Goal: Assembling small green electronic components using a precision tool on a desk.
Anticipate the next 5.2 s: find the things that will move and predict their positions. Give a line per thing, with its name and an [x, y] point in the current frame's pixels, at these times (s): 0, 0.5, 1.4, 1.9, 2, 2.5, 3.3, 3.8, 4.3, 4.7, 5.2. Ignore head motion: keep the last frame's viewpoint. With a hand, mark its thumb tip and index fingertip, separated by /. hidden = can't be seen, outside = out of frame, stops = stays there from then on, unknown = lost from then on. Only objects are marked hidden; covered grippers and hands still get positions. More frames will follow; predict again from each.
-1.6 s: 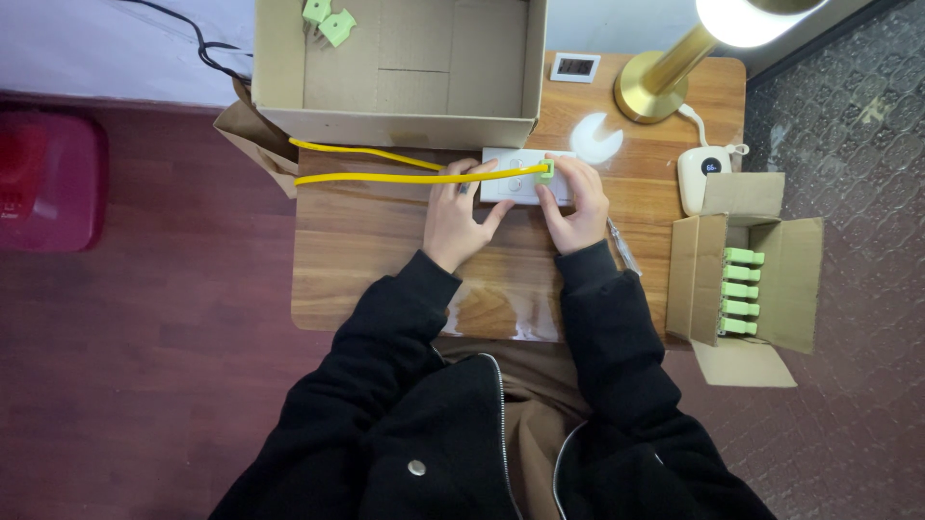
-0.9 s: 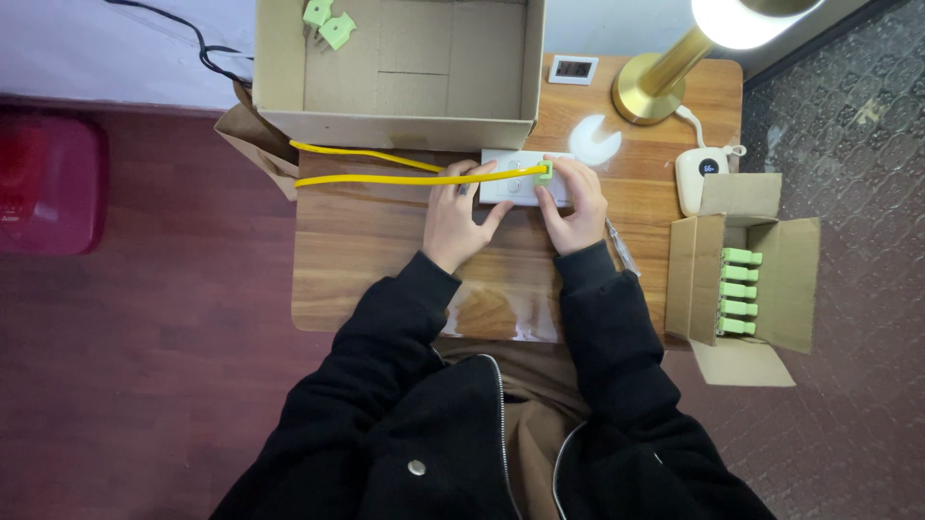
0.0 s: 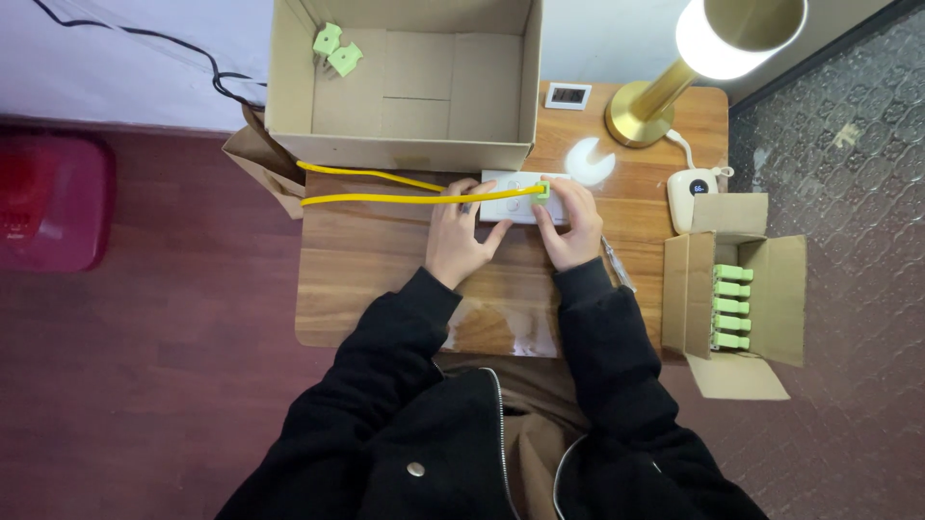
green plug body: [542, 191] [543, 190] [542, 190] [542, 191] [541, 191] [541, 192] [541, 193] [544, 196] [547, 244] [524, 279] [522, 273]
yellow cable: [421, 199] [421, 199] [421, 199] [421, 199] [421, 199] [421, 199] [421, 199] [423, 209] [414, 232] [398, 252] [398, 252]
left hand: [511, 223]/[495, 183] [511, 220]/[512, 192] [511, 223]/[515, 197] [513, 223]/[518, 201] [512, 225]/[518, 202] [514, 221]/[495, 173] [514, 220]/[495, 175] [513, 220]/[493, 176] [526, 285]/[530, 270] [512, 286]/[518, 273] [523, 282]/[518, 266]
right hand: [536, 203]/[545, 181] [534, 202]/[545, 182] [534, 204]/[544, 180] [534, 203]/[544, 179] [535, 203]/[545, 179] [534, 203]/[548, 178] [535, 197]/[532, 179] [544, 196]/[538, 177] [547, 256]/[548, 229] [523, 283]/[520, 261] [609, 271]/[620, 260]

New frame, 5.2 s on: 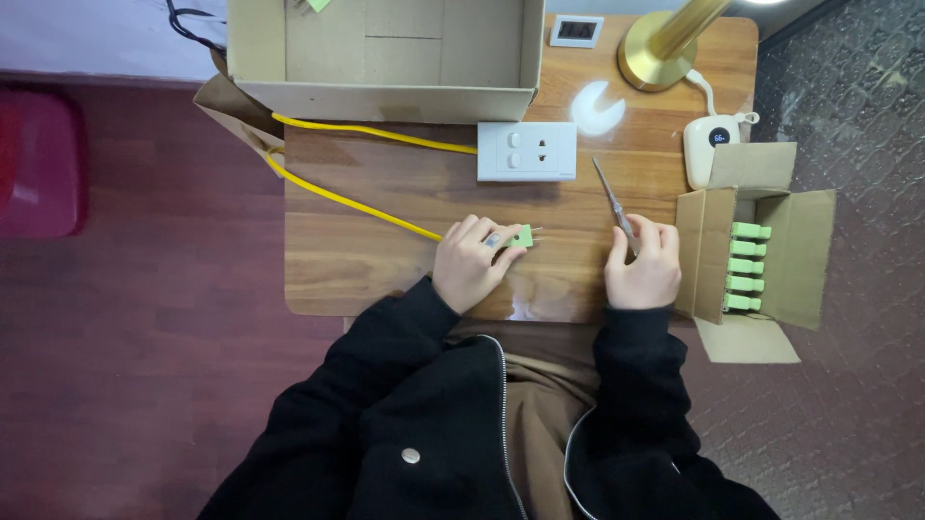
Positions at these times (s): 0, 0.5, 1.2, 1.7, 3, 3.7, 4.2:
clear-handled screwdriver: [617, 211] [625, 211] [546, 223] [537, 219] [534, 232] [537, 238] [531, 234]
right hand: [615, 232]/[628, 221] [624, 223]/[642, 229] [539, 218]/[552, 213] [529, 214]/[543, 213] [523, 255]/[532, 209] [518, 251]/[553, 229] [533, 247]/[538, 216]

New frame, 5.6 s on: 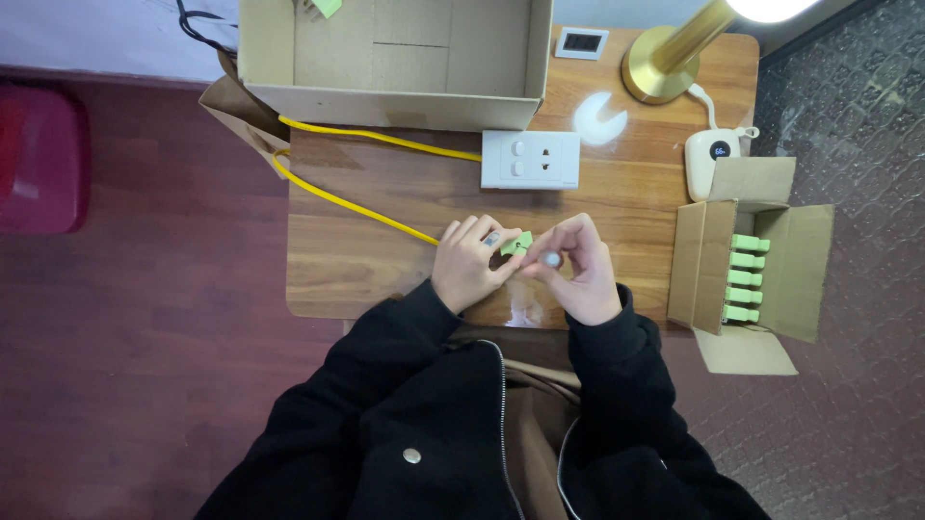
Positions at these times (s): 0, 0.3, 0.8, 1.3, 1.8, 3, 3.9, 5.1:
clear-handled screwdriver: [541, 254] [538, 246] [538, 252] [536, 246] [536, 242] [559, 247] [624, 207] [624, 207]
right hand: [518, 270]/[550, 251] [547, 248]/[530, 239] [520, 268]/[542, 250] [530, 256]/[543, 230] [532, 243]/[530, 224] [560, 245]/[565, 230] [607, 254]/[607, 232] [520, 263]/[520, 245]

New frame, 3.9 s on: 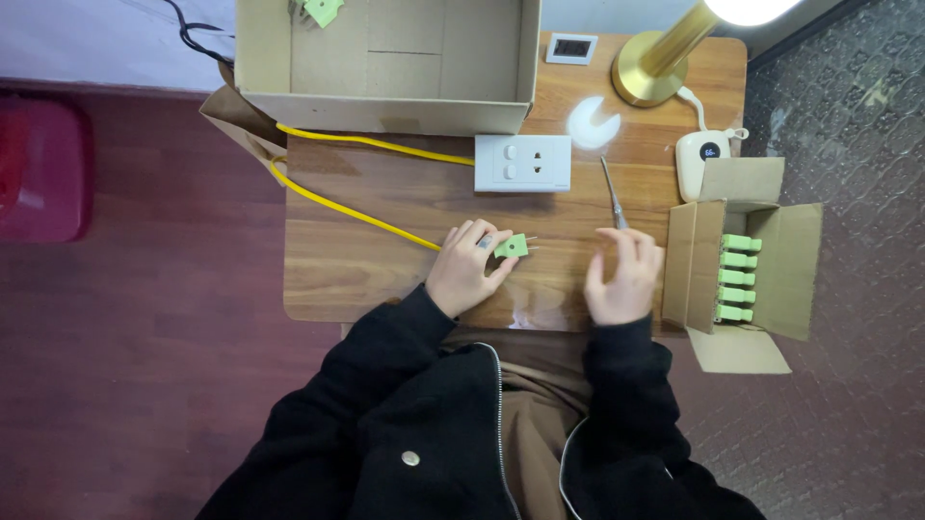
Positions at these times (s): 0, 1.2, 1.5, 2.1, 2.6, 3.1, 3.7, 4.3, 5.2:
green plug cover: hidden [510, 258] [510, 256] [511, 256] [510, 256] [531, 224] [529, 225] [555, 220] [558, 220]
left hand: [513, 258]/[509, 237] [507, 271]/[508, 246] [492, 267]/[491, 249] [486, 257]/[484, 257] stops
right hand: [602, 256]/[601, 234] [516, 266]/[515, 248] [516, 269]/[515, 247] [517, 268]/[515, 242] [515, 269]/[514, 244] [538, 240]/[536, 211] [539, 235]/[532, 224] [556, 235]/[554, 226] [536, 247]/[536, 247]

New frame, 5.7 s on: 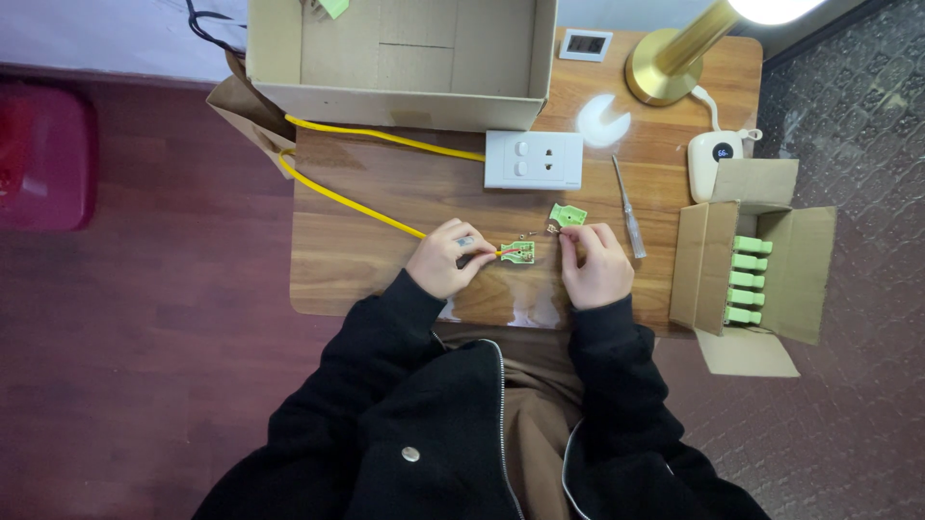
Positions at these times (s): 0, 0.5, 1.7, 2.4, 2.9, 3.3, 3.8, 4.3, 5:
yellow cable: [390, 222] [391, 222] [391, 223] [392, 221] [407, 203] stops
metal plug pin: [536, 259] [537, 259] [539, 238] hidden hidden hidden hidden [550, 240] [535, 255]
left hand: [494, 255]/[491, 254] [494, 255]/[491, 254] [493, 255]/[491, 254] [482, 256]/[492, 248] [513, 209]/[524, 203] [502, 204]/[504, 202] [515, 267]/[517, 241] stops
right hand: [565, 238]/[565, 237] [544, 261]/[544, 260] [544, 258]/[543, 245] [529, 264]/[530, 244] [527, 265]/[530, 242] [527, 265]/[530, 244] [529, 263]/[533, 239] [555, 246]/[556, 243] [537, 255]/[537, 256]

